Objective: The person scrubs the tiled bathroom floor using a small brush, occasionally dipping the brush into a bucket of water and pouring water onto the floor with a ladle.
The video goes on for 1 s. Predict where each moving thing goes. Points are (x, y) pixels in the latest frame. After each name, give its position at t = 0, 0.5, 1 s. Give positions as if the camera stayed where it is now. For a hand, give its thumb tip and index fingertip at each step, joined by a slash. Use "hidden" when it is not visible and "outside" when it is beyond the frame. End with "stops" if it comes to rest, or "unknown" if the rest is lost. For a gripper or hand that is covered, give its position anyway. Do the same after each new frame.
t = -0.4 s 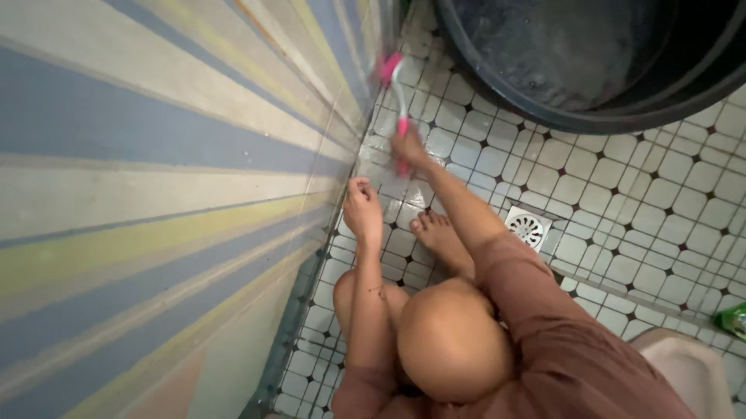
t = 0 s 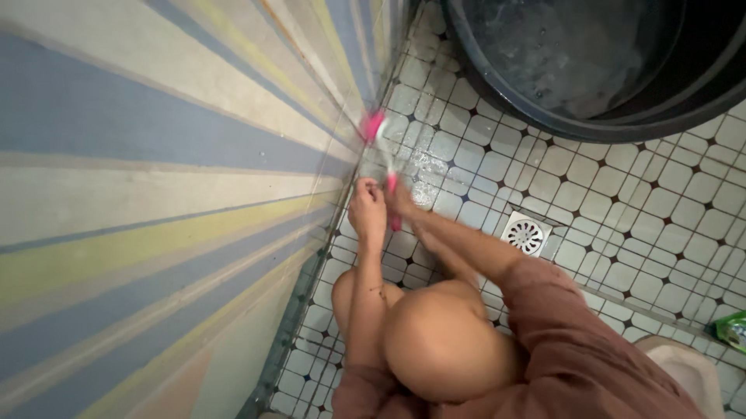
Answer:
pink and white scrub brush: (386, 157) (382, 191) (379, 179)
right hand: (382, 177)/(389, 172) (388, 219)/(394, 208) (366, 180)/(364, 184)

